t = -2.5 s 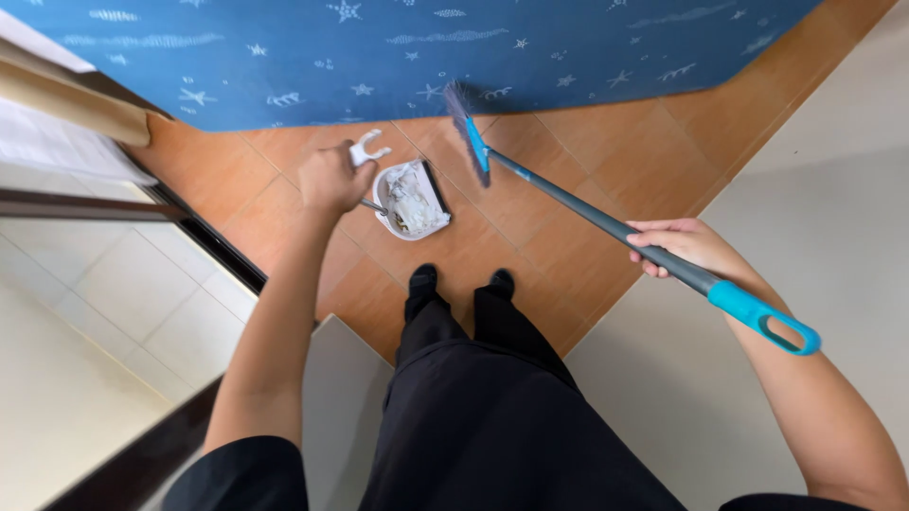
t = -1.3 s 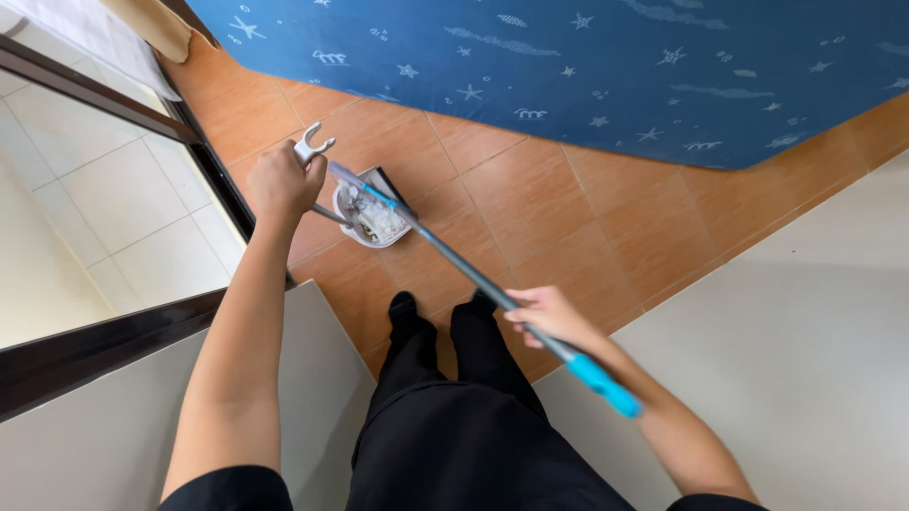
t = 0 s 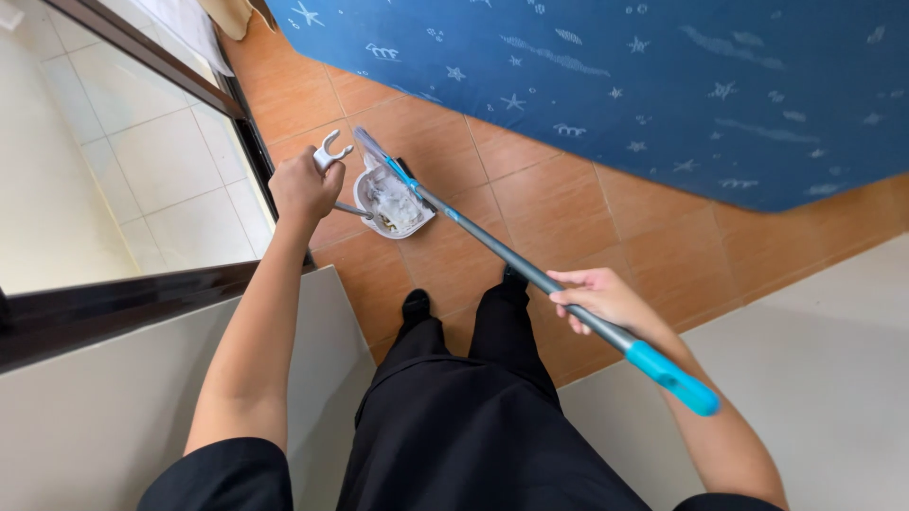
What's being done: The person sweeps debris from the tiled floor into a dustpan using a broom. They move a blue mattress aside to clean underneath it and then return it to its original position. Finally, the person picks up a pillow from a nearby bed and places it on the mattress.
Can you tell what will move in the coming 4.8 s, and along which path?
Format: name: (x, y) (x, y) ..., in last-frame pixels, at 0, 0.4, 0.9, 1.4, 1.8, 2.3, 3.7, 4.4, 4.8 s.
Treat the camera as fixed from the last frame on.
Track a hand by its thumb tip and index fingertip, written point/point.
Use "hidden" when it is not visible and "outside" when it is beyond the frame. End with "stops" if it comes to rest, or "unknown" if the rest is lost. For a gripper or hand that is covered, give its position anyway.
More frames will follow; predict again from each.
broom with gray and turquoise handle: (497, 248) (579, 163) (444, 158) (515, 228) (476, 176) (481, 245) (582, 169) (461, 159) (432, 114)
white long-handled dustpan: (392, 200) (415, 191) (428, 242) (434, 265) (427, 278) (430, 330) (445, 191) (411, 141) (398, 144)
left hand: (335, 165)/(318, 176) (343, 212)/(334, 228) (367, 302)/(370, 316) (361, 289)/(366, 311) (383, 343)/(391, 360) (384, 389)/(394, 404) (370, 192)/(360, 210) (338, 123)/(323, 138) (343, 137)/(327, 152)
right hand: (556, 299)/(544, 273) (647, 188)/(624, 171) (482, 190)/(486, 189) (576, 217)/(548, 213) (547, 172)/(521, 161) (548, 225)/(530, 229) (676, 185)/(640, 169) (491, 193)/(482, 177) (467, 159)/(460, 140)

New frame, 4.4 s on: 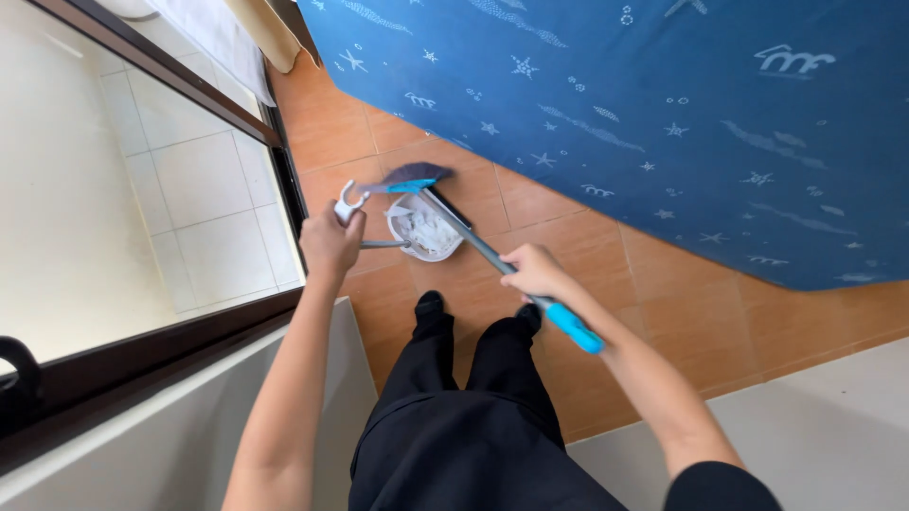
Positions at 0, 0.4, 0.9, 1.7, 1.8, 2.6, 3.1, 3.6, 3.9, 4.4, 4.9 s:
broom with gray and turquoise handle: (476, 241) (452, 197) (486, 226) (530, 241) (537, 252) (483, 288) (541, 328) (736, 412) (761, 392) (600, 328) (505, 242)
white long-handled dustpan: (428, 227) (415, 229) (411, 226) (401, 230) (397, 232) (376, 254) (391, 239) (478, 217) (514, 229) (508, 264) (430, 284)
left hand: (358, 206)/(342, 218) (362, 220)/(345, 231) (334, 218)/(319, 232) (334, 216)/(317, 231) (331, 218)/(315, 233) (359, 199)/(338, 206) (360, 179)/(338, 187) (415, 174)/(397, 180) (456, 195)/(436, 201) (457, 224)/(437, 233) (338, 308)/(330, 322)
right hand: (501, 279)/(495, 259) (481, 245)/(477, 223) (509, 260)/(506, 247) (571, 262)/(563, 245) (587, 287)/(578, 267) (492, 334)/(497, 315) (606, 390)/(593, 358) (770, 485)/(764, 462) (765, 417)/(761, 416) (637, 377)/(629, 356) (541, 275)/(529, 262)

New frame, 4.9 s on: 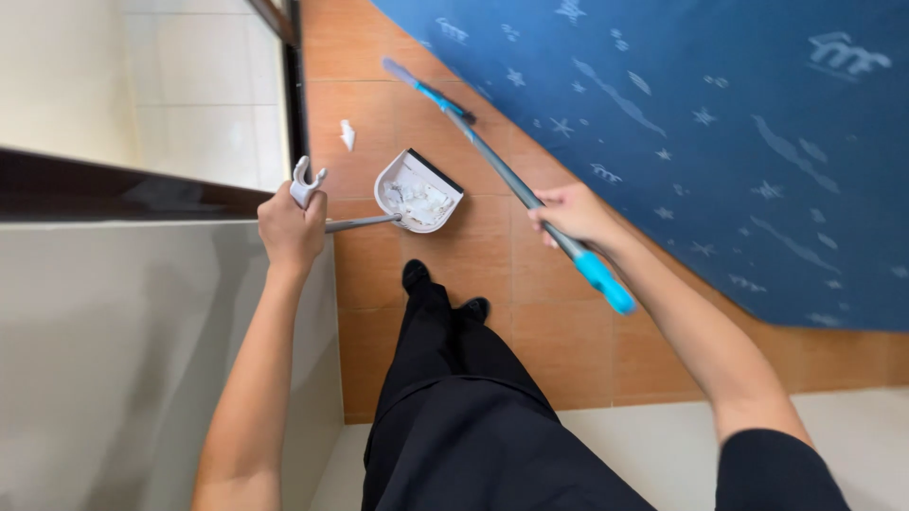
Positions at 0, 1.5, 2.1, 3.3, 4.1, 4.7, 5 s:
broom with gray and turquoise handle: (504, 173) (678, 333) (642, 354) (771, 441) (690, 437) (675, 447) (658, 415)
white long-handled dustpan: (418, 193) (502, 186) (610, 205) (780, 371) (777, 363) stops
left hand: (316, 190)/(304, 204) (457, 129)/(433, 132) (618, 159)/(605, 142) (792, 333)/(779, 314) (819, 367)/(814, 348) (823, 360)/(820, 342) (816, 373)/(821, 354)
right hand: (532, 214)/(523, 201) (711, 402)/(707, 375) (622, 362)/(619, 366) (744, 448)/(735, 446) (665, 437)/(659, 433) (640, 463)/(628, 461) (643, 413)/(631, 405)

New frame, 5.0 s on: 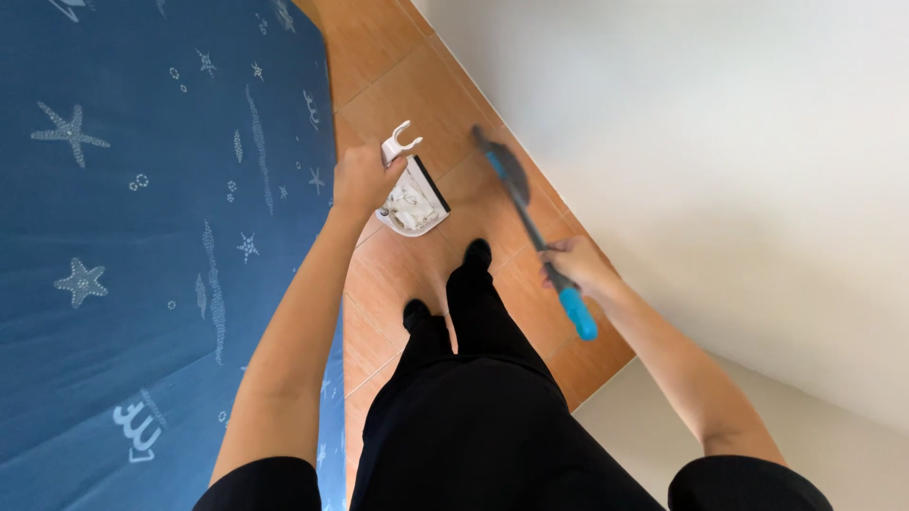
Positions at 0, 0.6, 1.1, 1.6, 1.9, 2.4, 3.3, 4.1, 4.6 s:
broom with gray and turquoise handle: (530, 227) (499, 170) (507, 187) outside outside outside outside outside outside
white long-handled dustpan: (412, 200) (417, 188) (454, 171) (427, 100) (381, 55) outside outside outside outside
left hand: (403, 161)/(380, 161) (350, 111)/(332, 120) (393, 152)/(381, 171) (322, 2)/(326, 42) outside outside outside outside outside
right hand: (540, 253)/(536, 254) (541, 200)/(525, 180) (552, 221)/(544, 205) (490, 20)/(499, 40) outside outside outside outside outside

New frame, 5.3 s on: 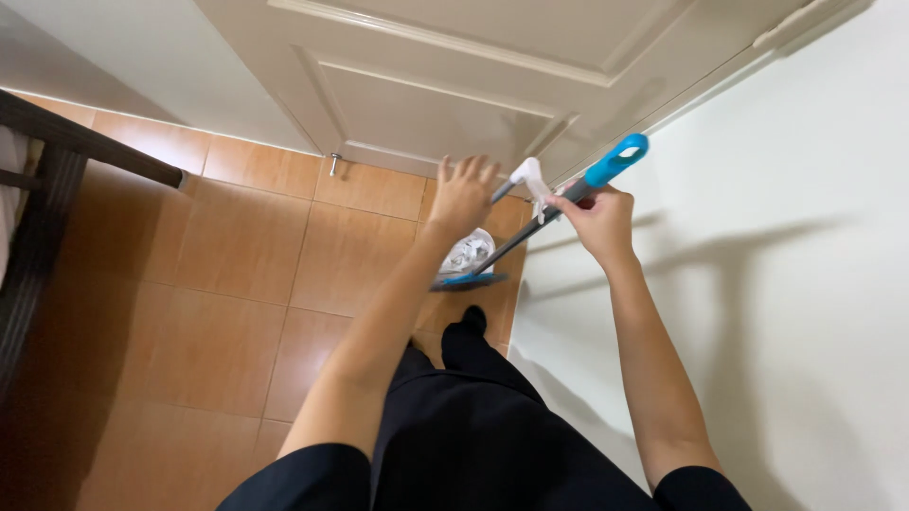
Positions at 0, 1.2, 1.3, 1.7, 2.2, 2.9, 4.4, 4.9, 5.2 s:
broom with gray and turquoise handle: (528, 230) (606, 166) (605, 168) (603, 190) (603, 190) hidden hidden hidden hidden
white long-handled dustpan: (467, 253) (505, 216) (505, 217) (514, 217) (514, 217) hidden hidden hidden hidden
left hand: (484, 198)/(498, 162) (461, 219)/(456, 197) (452, 223)/(447, 200) (377, 261)/(364, 239) outside outside outside outside outside
right hand: (551, 198)/(565, 195) (642, 115)/(685, 115) (614, 138)/(662, 148) (405, 221)/(408, 208) (128, 451)/(128, 440) outside outside outside outside

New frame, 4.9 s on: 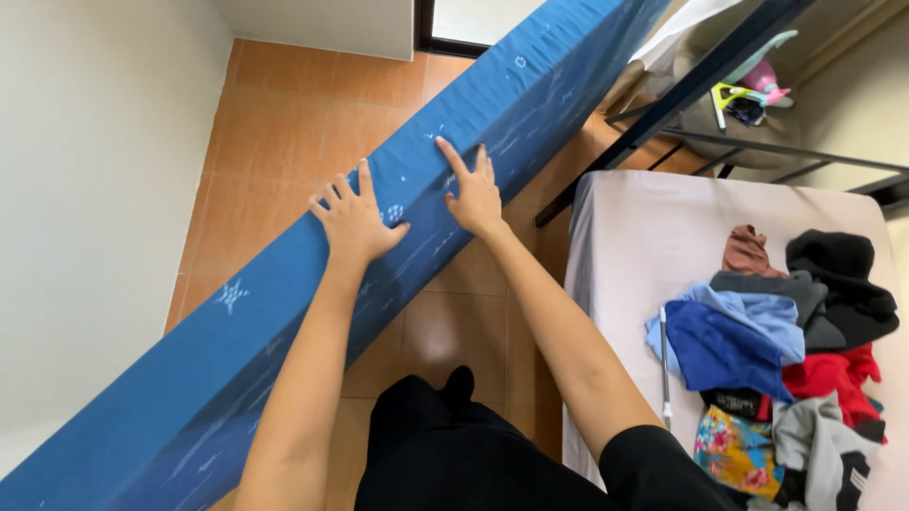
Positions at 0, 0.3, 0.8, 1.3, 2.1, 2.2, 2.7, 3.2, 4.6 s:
blue mattress with starfish pattern: (376, 241) (411, 202) (420, 169) (449, 143) (417, 138) (396, 147) (278, 228) (99, 463) outside
left hand: (405, 230)/(357, 162) (468, 165)/(422, 98) (482, 110)/(434, 56) (471, 104)/(426, 56) (404, 143)/(370, 95) (378, 163)/(340, 117) (244, 268)/(191, 237) (33, 497)/outside outside
right hand: (448, 195)/(441, 137) (483, 150)/(488, 81) (526, 55)/(532, 10) (523, 64)/outside (462, 76)/(418, 21) (437, 91)/(388, 37) (301, 173)/(226, 130) (64, 382)/outside outside

